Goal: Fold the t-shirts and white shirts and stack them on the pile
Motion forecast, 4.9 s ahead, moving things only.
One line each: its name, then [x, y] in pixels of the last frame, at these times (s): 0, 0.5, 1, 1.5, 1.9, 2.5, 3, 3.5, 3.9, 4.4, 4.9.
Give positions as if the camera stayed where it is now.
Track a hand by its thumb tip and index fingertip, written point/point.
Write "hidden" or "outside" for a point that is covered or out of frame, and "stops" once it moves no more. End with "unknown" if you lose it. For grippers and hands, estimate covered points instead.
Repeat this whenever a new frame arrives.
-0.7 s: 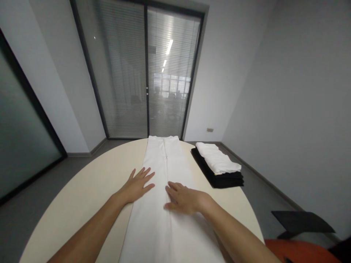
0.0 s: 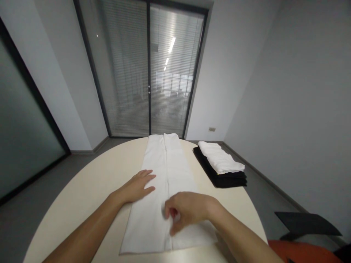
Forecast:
white shirt: [167, 191] [166, 190] [169, 175] [169, 175] [167, 171] [166, 172] [168, 195] [166, 182] [167, 187] [170, 203] [168, 194]
left hand: [154, 188]/[155, 177] [156, 190]/[157, 182] [155, 201]/[161, 193] [149, 209]/[158, 186] [151, 181]/[151, 181] [146, 183]/[147, 180] [139, 211]/[135, 204] [151, 176]/[148, 178] [146, 188]/[146, 186] [143, 204]/[142, 203] [150, 176]/[150, 174]
right hand: [172, 235]/[166, 217] [172, 249]/[170, 235] [177, 193]/[172, 189] [183, 189]/[180, 184] [180, 177]/[177, 176] [182, 181]/[183, 182] [191, 211]/[190, 206] [185, 174]/[181, 171] [186, 186]/[183, 182] [191, 205]/[190, 199] [185, 175]/[182, 172]

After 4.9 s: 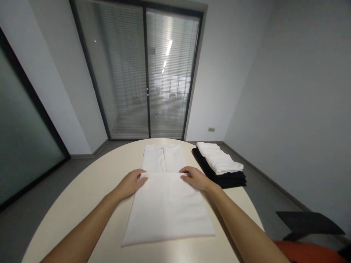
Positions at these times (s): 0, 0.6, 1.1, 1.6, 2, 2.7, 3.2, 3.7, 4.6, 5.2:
white shirt: [166, 197] [169, 208] [168, 210] [170, 212] [171, 214] [170, 212] [170, 213] [170, 212] [170, 216] [171, 217]
left hand: [147, 178]/[148, 176] [143, 197]/[141, 199] [145, 181]/[145, 183] [144, 196]/[146, 194] [149, 192]/[148, 192] [148, 180]/[151, 176] [147, 182]/[148, 178] [146, 170]/[146, 168] [146, 174]/[146, 172] [147, 172]/[146, 167]
right hand: [182, 177]/[180, 173] [189, 199]/[188, 196] [182, 176]/[180, 174] [187, 197]/[187, 193] [180, 190]/[177, 189] [172, 181]/[168, 172] [178, 181]/[179, 175] [186, 167]/[185, 166] [191, 177]/[191, 176] [188, 171]/[187, 171]

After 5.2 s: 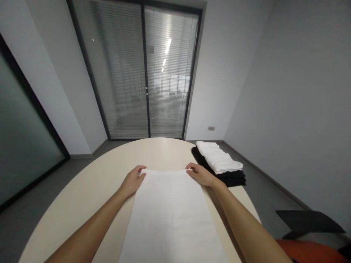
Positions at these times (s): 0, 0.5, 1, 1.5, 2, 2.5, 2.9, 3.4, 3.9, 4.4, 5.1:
white shirt: [171, 217] [171, 216] [171, 216] [171, 214] [170, 211] [167, 205] [168, 217] [167, 216] [165, 197] [165, 195] [162, 192]
left hand: [146, 172]/[146, 167] [144, 173]/[142, 165] [143, 176]/[143, 176] [142, 170]/[141, 169] [141, 168]/[142, 167] [139, 163]/[137, 160] [129, 194]/[132, 189] [136, 184]/[142, 184] [143, 175]/[142, 170] [136, 179]/[139, 172] [134, 174]/[137, 172]
right hand: [188, 171]/[187, 171] [188, 172]/[191, 172] [189, 174]/[195, 175] [187, 170]/[189, 167] [187, 166]/[189, 163] [194, 158]/[195, 156] [208, 184]/[206, 179] [190, 180]/[196, 181] [189, 173]/[193, 168] [190, 176]/[189, 171] [187, 170]/[186, 168]

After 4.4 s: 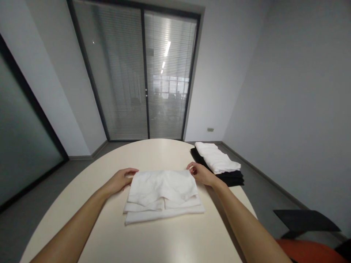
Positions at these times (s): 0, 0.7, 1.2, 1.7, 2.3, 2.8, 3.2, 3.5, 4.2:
left hand: [136, 179]/[138, 173] [133, 174]/[137, 172] [133, 175]/[137, 172] [134, 174]/[138, 172] [132, 171]/[134, 171] [138, 176]/[137, 171] [140, 179]/[138, 173] [138, 180]/[138, 172] [140, 193]/[142, 183]
right hand: [189, 177]/[187, 171] [186, 170]/[184, 168] [185, 172]/[183, 172] [185, 168]/[186, 166] [190, 165]/[187, 164] [189, 187]/[181, 183] [188, 189]/[182, 181] [187, 186]/[181, 182] [184, 189]/[178, 185]

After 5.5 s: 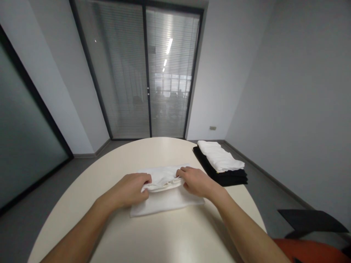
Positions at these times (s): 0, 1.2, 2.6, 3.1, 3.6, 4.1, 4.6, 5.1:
white shirt: [165, 191] [165, 193] [170, 185] [172, 185] [177, 187] [181, 188] [199, 165] [219, 144]
left hand: [143, 192]/[147, 192] [161, 202]/[163, 178] [161, 189]/[164, 175] [164, 194]/[167, 176] [169, 197]/[173, 181] [167, 195]/[174, 186] [159, 183]/[159, 174] [160, 182]/[160, 174]
right hand: [186, 183]/[177, 179] [167, 189]/[168, 172] [178, 173]/[177, 164] [181, 172]/[186, 171] [187, 174]/[190, 174] [187, 170]/[190, 169] [195, 144]/[195, 142] [220, 126]/[221, 125]

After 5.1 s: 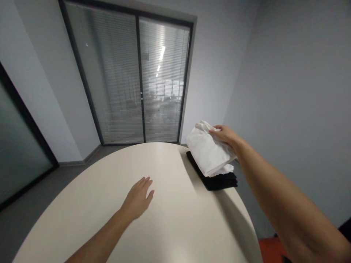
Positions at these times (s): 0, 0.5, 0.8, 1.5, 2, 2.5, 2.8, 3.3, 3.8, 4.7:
white shirt: [209, 150] [212, 159] stops
right hand: [210, 132]/[211, 131] [213, 146]/[215, 143] [198, 152]/[202, 149] [166, 176]/[169, 168] [163, 183]/[165, 171] unknown

